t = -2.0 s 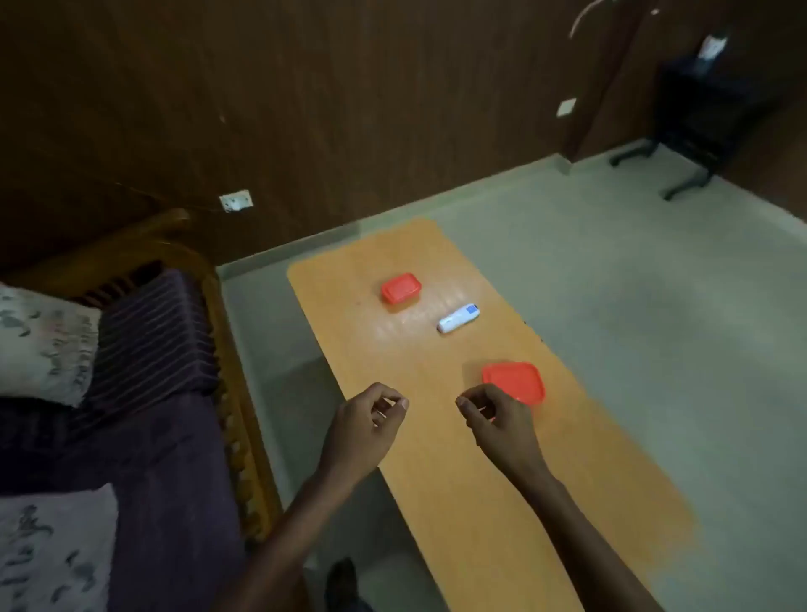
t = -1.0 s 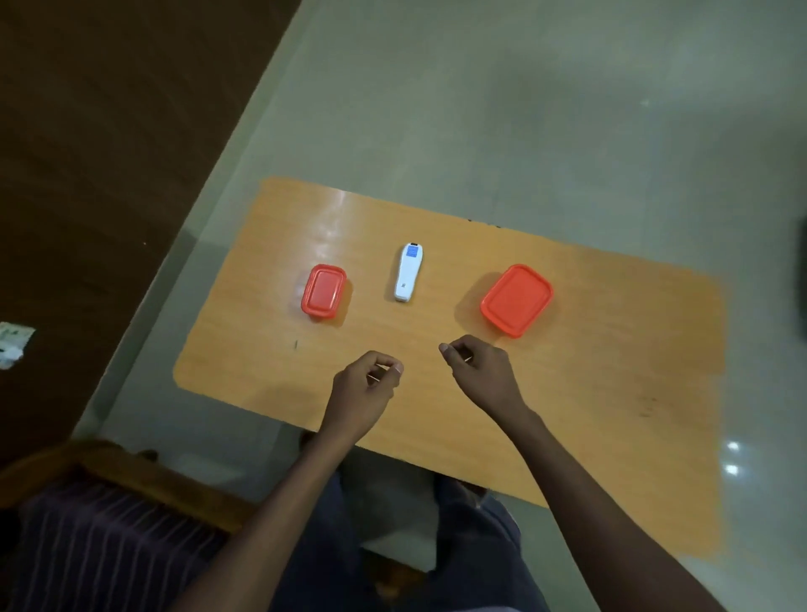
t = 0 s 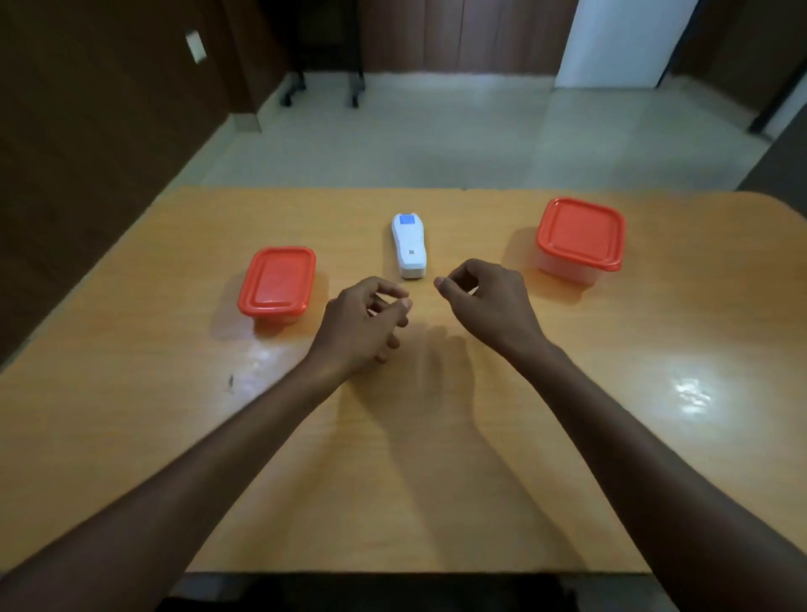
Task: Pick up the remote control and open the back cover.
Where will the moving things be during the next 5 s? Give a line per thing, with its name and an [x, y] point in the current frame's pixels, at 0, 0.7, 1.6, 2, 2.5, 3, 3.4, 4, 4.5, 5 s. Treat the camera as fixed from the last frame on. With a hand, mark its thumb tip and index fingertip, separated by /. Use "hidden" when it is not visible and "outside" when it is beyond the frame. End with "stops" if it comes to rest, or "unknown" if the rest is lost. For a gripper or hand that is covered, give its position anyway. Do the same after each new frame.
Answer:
white remote control: [409, 245] [409, 245] [432, 317] [438, 309] [433, 304] [425, 313] [409, 305] [409, 309] [413, 333] [417, 344]
white battery cover: [411, 259] [411, 259] [445, 350] [440, 361] [435, 364] [431, 376] [431, 349] [454, 356] [494, 354] [501, 368]
left hand: [407, 297]/[408, 293] [384, 315]/[387, 312] [420, 323]/[433, 315] [430, 321]/[439, 301] [429, 324]/[429, 313] [425, 334]/[420, 304] [409, 323]/[404, 309] [415, 331]/[405, 319] [412, 334]/[413, 329] [414, 346]/[406, 341]
right hand: [439, 277]/[446, 289] [411, 269]/[437, 260] [420, 360]/[456, 329] [455, 330]/[447, 341] [443, 328]/[442, 332] [444, 335]/[423, 332] [411, 352]/[435, 318] [434, 370]/[453, 332] [482, 358]/[512, 344] [476, 355]/[491, 344]

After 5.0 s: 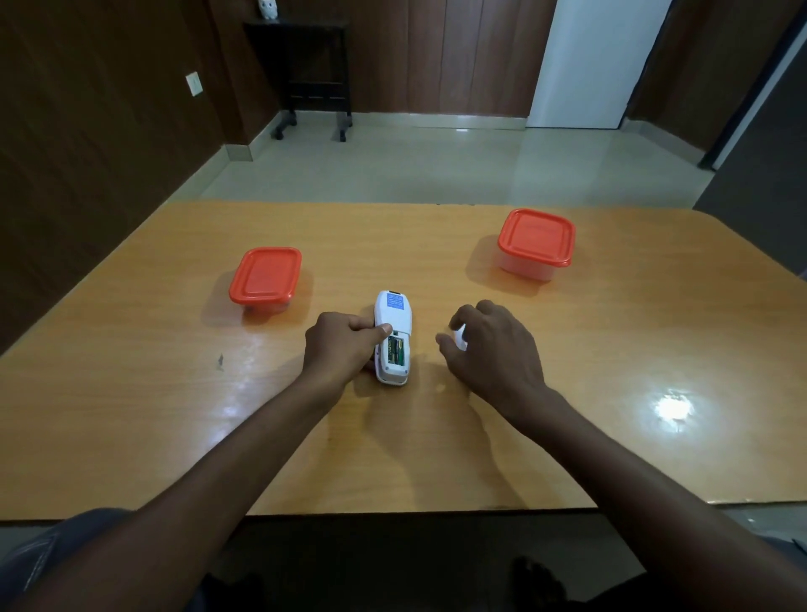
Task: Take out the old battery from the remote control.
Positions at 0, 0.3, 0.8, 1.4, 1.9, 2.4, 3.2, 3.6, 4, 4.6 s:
white battery cover: [460, 337] [475, 330] stops
left hand: [388, 326]/[381, 324] [386, 332]/[382, 332] [377, 343]/[377, 329] [402, 387]/[389, 332] [404, 385]/[391, 340] [402, 386]/[394, 343] [400, 385]/[388, 337] [403, 384]/[394, 346] [406, 386]/[392, 350] [406, 384]/[393, 352]
right hand: [441, 331]/[455, 323] [413, 347]/[409, 338] [412, 345]/[406, 340] [404, 329]/[400, 337] [387, 330]/[392, 339] [380, 332]/[394, 349] [431, 344]/[436, 343] [401, 339]/[397, 341] [391, 352]/[405, 345] [395, 346]/[395, 348]

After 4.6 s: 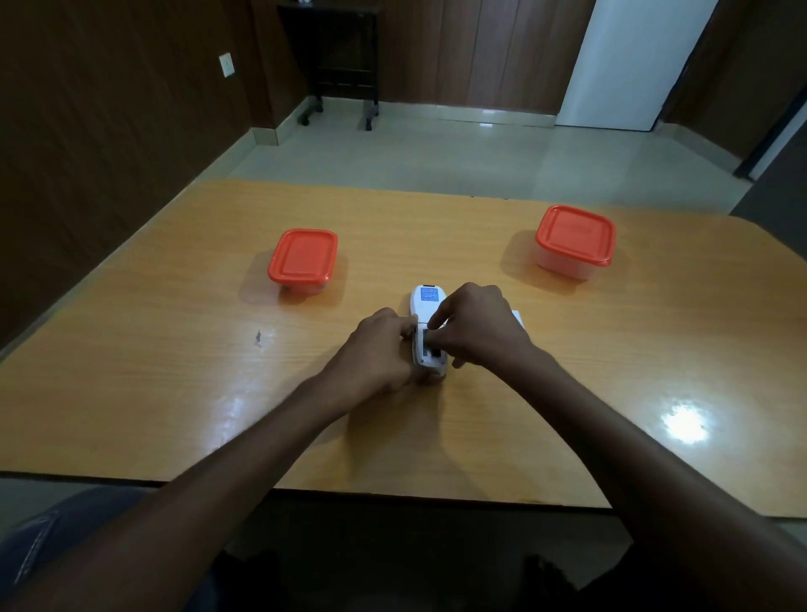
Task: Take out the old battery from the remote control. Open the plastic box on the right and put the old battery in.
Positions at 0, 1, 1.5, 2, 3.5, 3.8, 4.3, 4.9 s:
white remote control: [427, 326] [416, 297] [417, 318] [423, 332] [433, 372] stops
green and black battery: [435, 348] [437, 307] [485, 339] hidden hidden [487, 344] stops
large clear plastic box: [570, 257] [570, 257] [570, 257] [570, 257] [581, 239] [526, 264] [424, 320] [401, 319]
large red lid: [575, 235] [575, 235] [575, 235] [575, 235] [594, 214] [540, 229] [440, 274] [423, 260]
left hand: [444, 373]/[429, 341] [418, 299]/[421, 301] [422, 318]/[417, 313] [425, 331]/[404, 325] [553, 251]/[529, 254] [474, 209]/[516, 241] [375, 256]/[452, 282] [378, 262]/[431, 275]
right hand: [433, 334]/[432, 336] [436, 317]/[433, 301] [479, 323]/[475, 316] [483, 332]/[475, 337] [603, 255]/[605, 243] [532, 294]/[540, 270] [445, 351]/[441, 322] [446, 322]/[442, 299]

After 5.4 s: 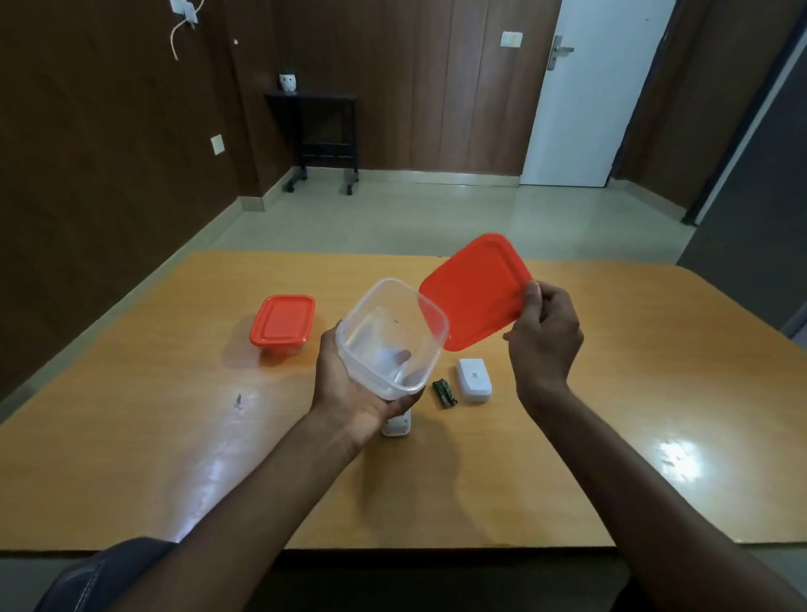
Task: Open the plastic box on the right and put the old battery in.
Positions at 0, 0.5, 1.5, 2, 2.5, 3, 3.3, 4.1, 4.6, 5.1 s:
green and black battery: [441, 394] [441, 394] [441, 394] [441, 394] [441, 394] [426, 395] [421, 368] [528, 406] stops
green and black battery: [449, 392] [449, 392] [449, 392] [449, 392] [449, 392] [432, 393] [427, 365] [564, 410] [561, 416] [561, 416]
large clear plastic box: [391, 338] [404, 346] [525, 388] [536, 394] [547, 408] stops
large red lid: [478, 290] [494, 330] stops
left hand: [359, 320]/[388, 319] [366, 327]/[399, 330] [426, 361]/[435, 364] [425, 372]/[435, 372] [414, 368]/[424, 366] [407, 367]/[416, 363] [410, 369]/[410, 358] [541, 388]/[536, 385] [518, 356]/[519, 354] [452, 362]/[458, 365]
right hand: [538, 284]/[527, 287] [528, 358]/[525, 358] [557, 363]/[542, 360] [565, 367]/[570, 358] [449, 372]/[448, 366] [430, 390]/[430, 386] [426, 367]/[423, 366] [553, 399]/[553, 384] [548, 373]/[541, 370] [480, 330]/[479, 333]

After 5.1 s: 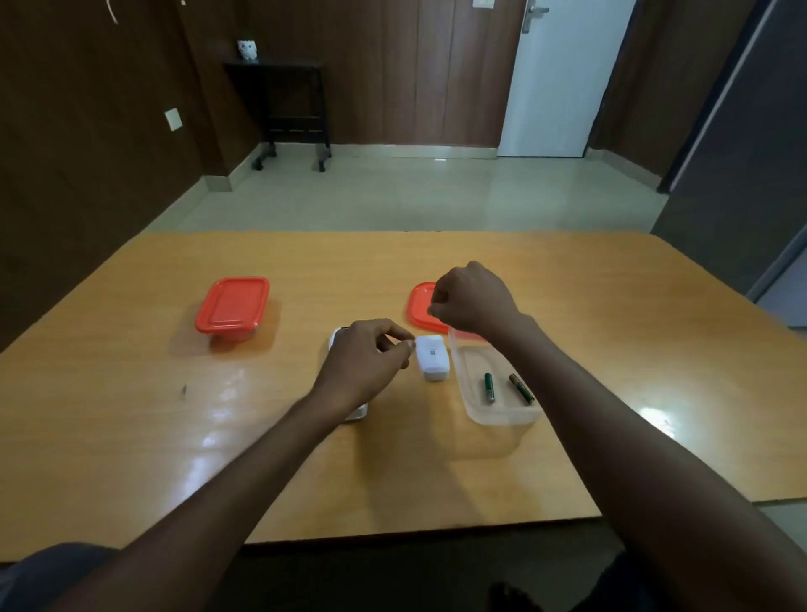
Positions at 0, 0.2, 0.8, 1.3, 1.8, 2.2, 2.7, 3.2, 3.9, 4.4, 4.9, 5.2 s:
large clear plastic box: [497, 381] [497, 381] [497, 381] [497, 381] [497, 381] [497, 381] [509, 402] [522, 397] [501, 357] [492, 347] [494, 342] [540, 340]
large red lid: [429, 307] [467, 307] [399, 228] [495, 336] [507, 357] [506, 360] [500, 360] [515, 373] [493, 336] [486, 317] [488, 310] [542, 304]
left hand: [408, 340]/[414, 343] [403, 336]/[410, 338] [403, 319]/[392, 299] [451, 317]/[444, 319] [473, 350]/[450, 345] [469, 345]/[458, 348] [462, 342]/[452, 347] [492, 294]/[472, 317] [458, 261]/[450, 289] [474, 283]/[458, 317] [436, 302]/[445, 322] [516, 314]/[515, 319]
right hand: [439, 306]/[439, 309] [421, 316]/[422, 306] [406, 258]/[420, 250] [549, 282]/[555, 296] [544, 314]/[530, 318] [539, 325]/[528, 328] [530, 319]/[530, 335] [529, 284]/[533, 319] [522, 296]/[523, 328] [534, 290]/[527, 314] [515, 301]/[544, 304] [591, 320]/[581, 328]

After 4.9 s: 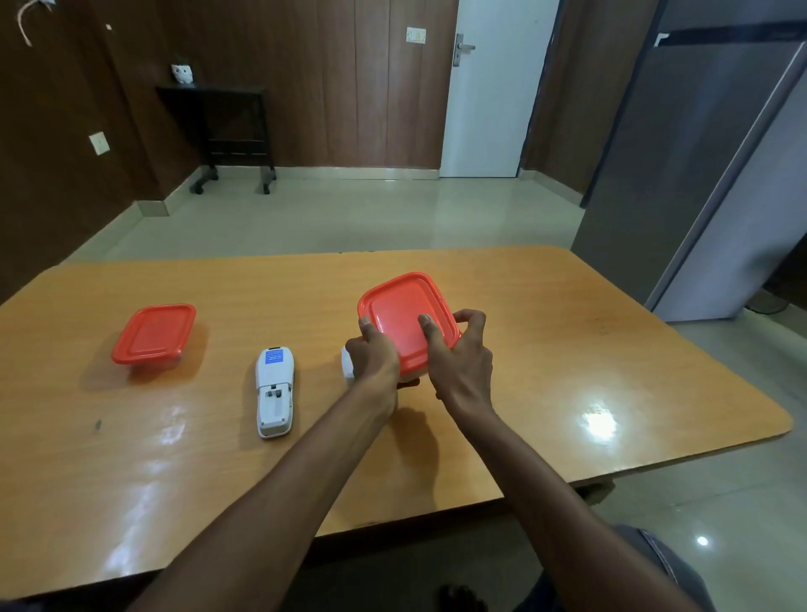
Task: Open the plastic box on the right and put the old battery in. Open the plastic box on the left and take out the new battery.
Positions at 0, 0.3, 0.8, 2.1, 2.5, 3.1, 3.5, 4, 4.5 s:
large clear plastic box: [410, 351] [454, 346] [528, 296] [544, 261] stops
large red lid: [407, 322] [456, 314] [527, 277] [547, 248] stops
small clear plastic box: [156, 355] [156, 355] [156, 355] [156, 355] [156, 355] [172, 356] [238, 383] [257, 377] [248, 376]
small red lid: [155, 333] [155, 333] [155, 333] [155, 333] [155, 333] [180, 330] [241, 354] [256, 347] [241, 336]
left hand: [359, 317]/[372, 336] [433, 324]/[434, 329] [516, 305]/[503, 295] [329, 311]/[336, 305] [118, 373]/[125, 362] [121, 331]/[170, 343] [178, 343]/[254, 359] [223, 352]/[274, 347] [228, 350]/[262, 346]
right hand: [425, 313]/[454, 314] [497, 325]/[491, 333] [563, 297]/[564, 285] [363, 303]/[368, 308] [197, 361]/[194, 330] [189, 367]/[187, 355] [249, 404]/[245, 386] [268, 385]/[263, 374] [253, 359]/[258, 352]

